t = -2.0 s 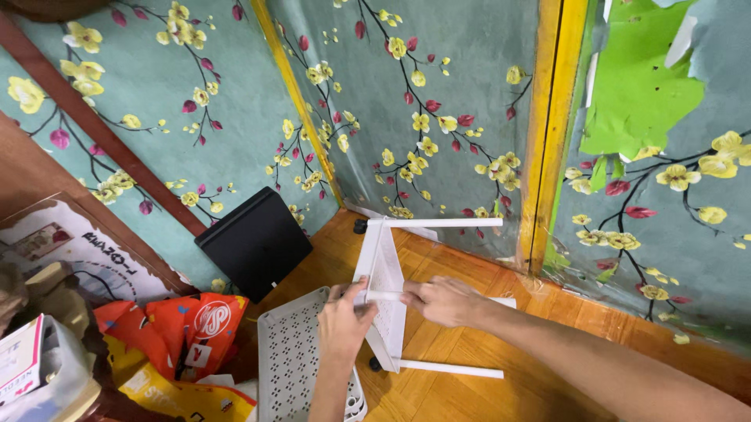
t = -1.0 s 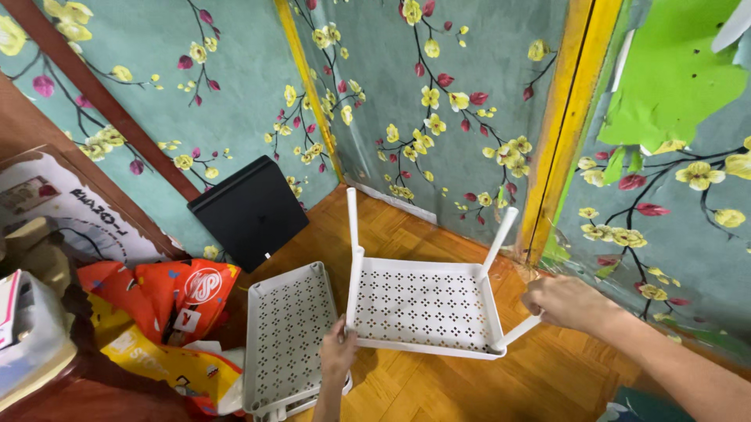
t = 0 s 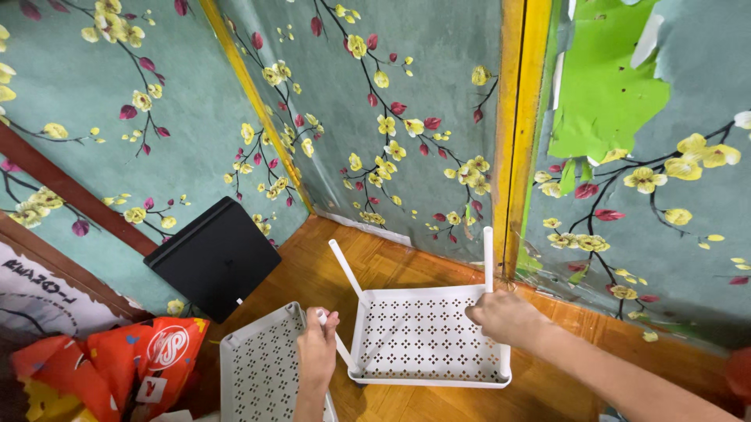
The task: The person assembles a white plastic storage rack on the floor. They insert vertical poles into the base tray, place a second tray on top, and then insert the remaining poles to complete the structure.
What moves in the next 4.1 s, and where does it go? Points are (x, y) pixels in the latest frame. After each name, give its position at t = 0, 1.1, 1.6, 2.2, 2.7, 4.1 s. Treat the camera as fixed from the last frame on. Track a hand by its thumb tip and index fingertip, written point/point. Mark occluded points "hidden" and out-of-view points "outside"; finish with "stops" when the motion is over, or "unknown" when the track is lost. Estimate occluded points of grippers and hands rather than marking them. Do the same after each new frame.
white wheeled base tray with four poles: (427, 334) (434, 336) (434, 339) (442, 356) stops
white perforated plastic tray: (268, 373) (269, 360) (254, 285) (354, 240) (391, 262) (425, 265)
left hand: (334, 314)/(326, 316) (293, 389)/(286, 380) (279, 323)/(279, 309) (286, 329)/(300, 313) (246, 310)/(270, 288) (318, 300)/(320, 308)
right hand: (487, 332)/(481, 319) (481, 332)/(486, 320) (475, 337)/(483, 323) (456, 265)/(440, 207) (447, 297)/(449, 277) (441, 326)/(439, 311)

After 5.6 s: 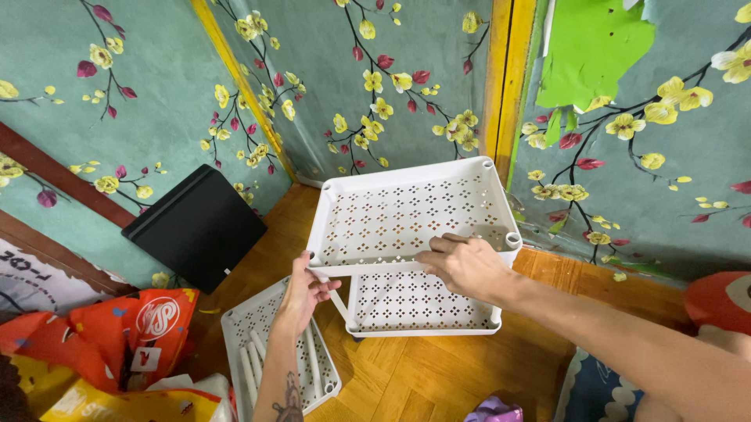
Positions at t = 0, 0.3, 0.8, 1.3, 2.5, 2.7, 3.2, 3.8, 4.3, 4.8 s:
white wheeled base tray with four poles: (420, 300) (421, 300) (422, 296) (402, 291) (430, 303) (427, 301) (431, 301) (432, 303) (423, 296) (431, 304)
white perforated plastic tray: (413, 217) (413, 216) (412, 213) (404, 213) (436, 219) (432, 217) (436, 216) (423, 217) (420, 211) (422, 217)
left hand: (303, 252)/(328, 270) (302, 251)/(329, 269) (306, 250)/(327, 264) (304, 241)/(323, 254) (327, 242)/(343, 253) (326, 243)/(339, 253) (347, 235)/(332, 225) (482, 278)/(513, 254) (478, 266)/(508, 254) (340, 224)/(317, 213)
right hand: (430, 273)/(422, 259) (430, 271)/(420, 257) (428, 267)/(421, 255) (409, 261)/(405, 246) (440, 272)/(438, 258) (440, 273)/(441, 258) (523, 275)/(571, 239) (524, 284)/(510, 281) (530, 266)/(512, 257) (517, 241)/(515, 229)

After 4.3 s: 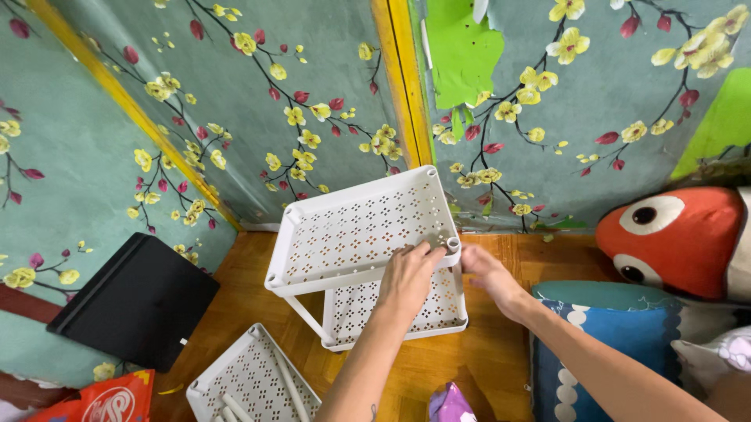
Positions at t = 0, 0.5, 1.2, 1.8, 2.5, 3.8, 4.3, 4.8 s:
white wheeled base tray with four poles: (381, 307) (391, 313) (387, 309) (385, 306) (397, 328) (382, 324) stops
white perforated plastic tray: (361, 231) (366, 236) (361, 233) (364, 234) (358, 251) (362, 228) stops
left hand: (422, 266)/(443, 249) (290, 260)/(266, 256) (263, 269)/(280, 288) (273, 275)/(283, 293) (319, 312)/(333, 328) (346, 323)/(322, 294) (339, 322)/(312, 293) (346, 320)/(310, 287)
right hand: (465, 255)/(450, 251) (449, 236)/(447, 226) (444, 224)/(443, 211) (440, 213)/(445, 207) (401, 249)/(428, 216) (366, 292)/(360, 289) (373, 289)/(364, 287) (374, 291)/(367, 290)

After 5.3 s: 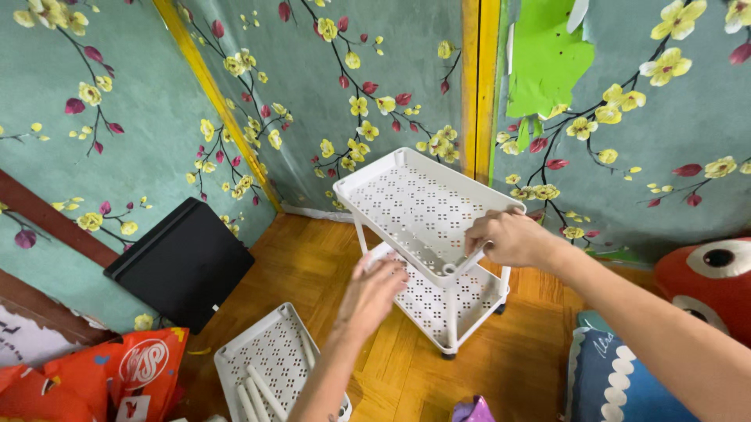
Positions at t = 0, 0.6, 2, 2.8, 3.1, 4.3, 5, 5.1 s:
white wheeled base tray with four poles: (437, 295) (439, 292) (434, 303) (434, 305) (435, 304) (454, 295) (429, 307) (434, 312)
white perforated plastic tray: (425, 211) (434, 213) (439, 215) (440, 217) (439, 215) (445, 218) (418, 215) (425, 216)
left hand: (396, 282)/(406, 279) (359, 271)/(354, 242) (393, 290)/(391, 285) (396, 295)/(392, 285) (395, 292)/(390, 283) (350, 290)/(339, 269) (392, 305)/(390, 300) (399, 309)/(395, 305)
right hand: (489, 251)/(473, 251) (471, 283)/(453, 252) (407, 281)/(409, 271) (410, 286)/(414, 274) (410, 282)/(411, 271) (406, 297)/(378, 255) (446, 288)/(417, 257) (394, 288)/(379, 250)

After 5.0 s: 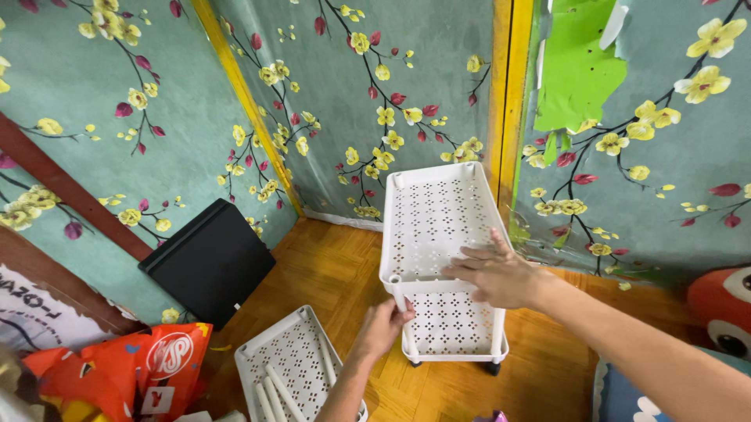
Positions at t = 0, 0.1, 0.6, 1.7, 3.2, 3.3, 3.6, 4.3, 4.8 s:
white wheeled base tray with four poles: (452, 319) (456, 324) (456, 340) (430, 308) (422, 308) (421, 310) (419, 312) (425, 312) (429, 311)
white perforated plastic tray: (444, 225) (452, 227) (445, 235) (418, 236) stops
left hand: (413, 315)/(411, 310) (421, 319)/(417, 314) (431, 341)/(428, 332) (365, 311)/(364, 302) (354, 311)/(353, 303) (354, 309)/(353, 301) (356, 305)/(353, 302) (350, 313)/(349, 305) (354, 312)/(354, 307)
right hand: (470, 300)/(441, 267) (418, 298)/(404, 259) (405, 323)/(395, 288) (457, 253)/(453, 242) (507, 245)/(491, 235) (501, 244)/(487, 234) (405, 277)/(396, 255) (366, 312)/(354, 280) (514, 246)/(501, 235)

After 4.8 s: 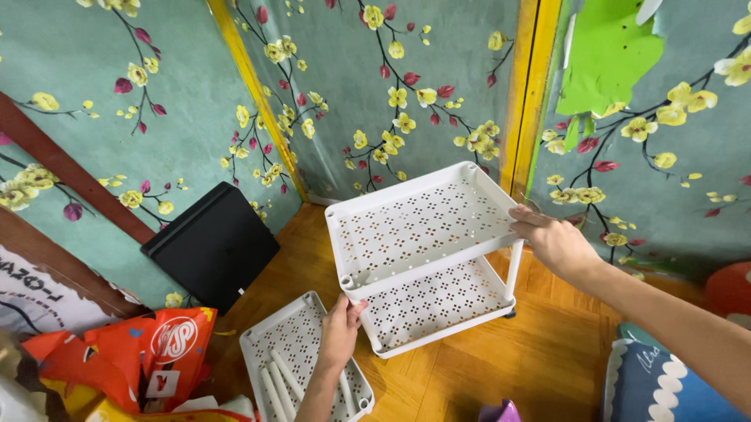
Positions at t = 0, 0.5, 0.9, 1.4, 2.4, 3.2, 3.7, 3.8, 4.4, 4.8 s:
white perforated plastic tray: (425, 227) (425, 226) (424, 227) (424, 228) (431, 227) (425, 226) (429, 226) (433, 226) (434, 229) (457, 229)
left hand: (360, 303)/(360, 298) (361, 300)/(359, 296) (363, 303)/(357, 302) (362, 307)/(358, 292) (365, 301)/(361, 294) (363, 302)/(360, 290) (364, 298)/(362, 288) (361, 292)/(358, 285) (357, 269)/(354, 271) (378, 286)/(374, 280)
right hand: (528, 241)/(516, 229) (520, 239)/(517, 228) (362, 303)/(352, 268) (385, 305)/(369, 269) (397, 289)/(385, 249) (472, 248)/(460, 222) (543, 237)/(516, 228) (540, 244)/(516, 236) (516, 286)/(511, 257) (432, 267)/(423, 232)

